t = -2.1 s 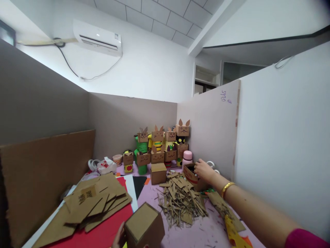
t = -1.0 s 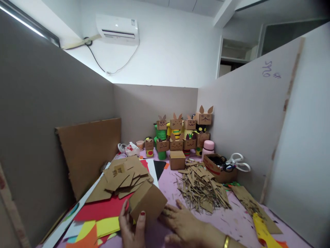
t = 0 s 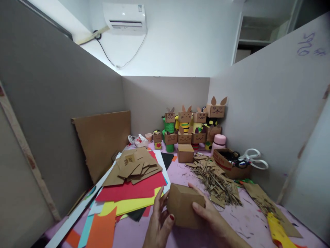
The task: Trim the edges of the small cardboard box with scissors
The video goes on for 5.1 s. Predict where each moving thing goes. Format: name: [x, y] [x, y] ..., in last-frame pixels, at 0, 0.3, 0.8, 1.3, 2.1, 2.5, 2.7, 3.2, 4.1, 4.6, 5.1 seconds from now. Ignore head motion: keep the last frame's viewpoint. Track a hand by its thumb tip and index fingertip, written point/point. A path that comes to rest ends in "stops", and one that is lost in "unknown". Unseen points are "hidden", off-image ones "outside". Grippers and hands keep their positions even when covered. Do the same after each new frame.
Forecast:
small cardboard box: [186, 205] [186, 207] [178, 209] [161, 206] [170, 208] [180, 209] [182, 207] [182, 201] [167, 214] [174, 217] [174, 206]
left hand: [169, 212]/[162, 189] [175, 219]/[166, 191] [168, 209]/[169, 191] [160, 209]/[174, 211] [160, 202]/[177, 204] [169, 208]/[162, 192] [179, 217]/[165, 190] [181, 221]/[166, 192] [158, 205]/[173, 200] [160, 202]/[176, 209] [176, 218]/[161, 195]
right hand: [195, 204]/[190, 184] [196, 205]/[192, 183] [204, 203]/[194, 184] [195, 231]/[175, 199] [194, 212]/[183, 195] [191, 216]/[187, 190] [193, 209]/[187, 191] [193, 210]/[194, 186] [196, 211]/[187, 197] [195, 226]/[184, 191] [190, 223]/[191, 190]

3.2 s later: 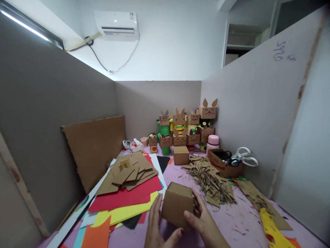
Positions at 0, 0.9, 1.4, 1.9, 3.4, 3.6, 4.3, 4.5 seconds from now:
small cardboard box: [178, 205] [163, 219] [169, 222] [169, 211] [181, 182] [179, 182] [184, 186] [186, 189]
left hand: [176, 226]/[162, 197] [153, 211]/[168, 205] [155, 208]/[172, 213] [172, 223]/[156, 200] [177, 194]/[169, 182] [177, 198]/[170, 183] [190, 219]/[193, 201] [177, 208]/[175, 194]
right hand: [187, 213]/[190, 189] [191, 214]/[183, 201] [189, 229]/[180, 194] [185, 226]/[187, 193] [185, 203]/[187, 182] [185, 200]/[186, 181] [196, 188]/[190, 175] [196, 191]/[190, 174]

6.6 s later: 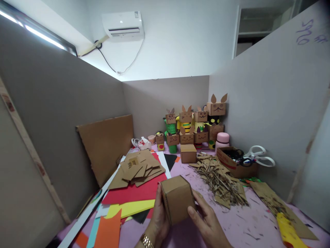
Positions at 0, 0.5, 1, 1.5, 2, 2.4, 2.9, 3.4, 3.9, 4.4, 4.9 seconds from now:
small cardboard box: [177, 200] [177, 199] [182, 194] [190, 196] [194, 198] [198, 198] [203, 204] [190, 195] [178, 202] [177, 189] [186, 178]
left hand: [162, 184]/[180, 187] [162, 184]/[179, 185] [168, 184]/[180, 184] [180, 191]/[190, 192] [185, 195]/[196, 198] [185, 197]/[195, 195] [194, 215]/[200, 194] [178, 191]/[188, 188] [182, 201]/[188, 199] [166, 186]/[178, 185] [184, 181]/[177, 169]
right hand: [188, 207]/[186, 187] [188, 206]/[185, 188] [193, 199]/[190, 185] [201, 191]/[196, 184] [204, 186]/[197, 182] [212, 179]/[198, 181] [208, 175]/[193, 183] [209, 181]/[197, 176] [194, 208]/[191, 181] [195, 190]/[193, 182] [195, 191]/[194, 178]

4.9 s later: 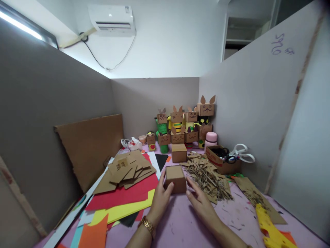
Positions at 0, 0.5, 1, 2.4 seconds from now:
printed cardboard piece: [122, 165] [122, 165] [122, 165] [113, 171]
left hand: [174, 182]/[168, 171] [175, 190]/[170, 179] [141, 182]/[138, 173] [119, 179]/[119, 174]
right hand: [185, 191]/[184, 179] [186, 194]/[185, 180] [177, 208]/[172, 198] [176, 222]/[171, 210]

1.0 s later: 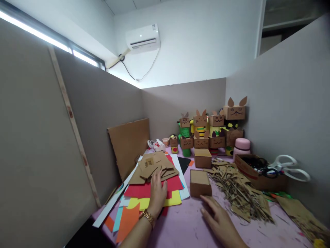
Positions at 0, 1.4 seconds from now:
left hand: [166, 178]/[163, 170] [148, 173]/[147, 168]
right hand: [201, 209]/[196, 199] [199, 223]/[194, 211]

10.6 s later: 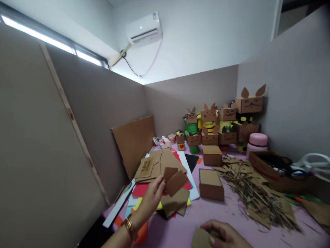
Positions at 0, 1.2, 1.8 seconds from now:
small cardboard rectangle: [176, 183] [205, 210] [211, 202]
long cardboard piece: [202, 240] outside outside
small cardboard piece: [170, 173] hidden [205, 221]
left hand: [167, 181]/[172, 176] [199, 210]/[191, 194] [211, 236]/[188, 193]
right hand: [206, 237]/[200, 228] [213, 213]/[203, 210] [216, 213]/[212, 205]

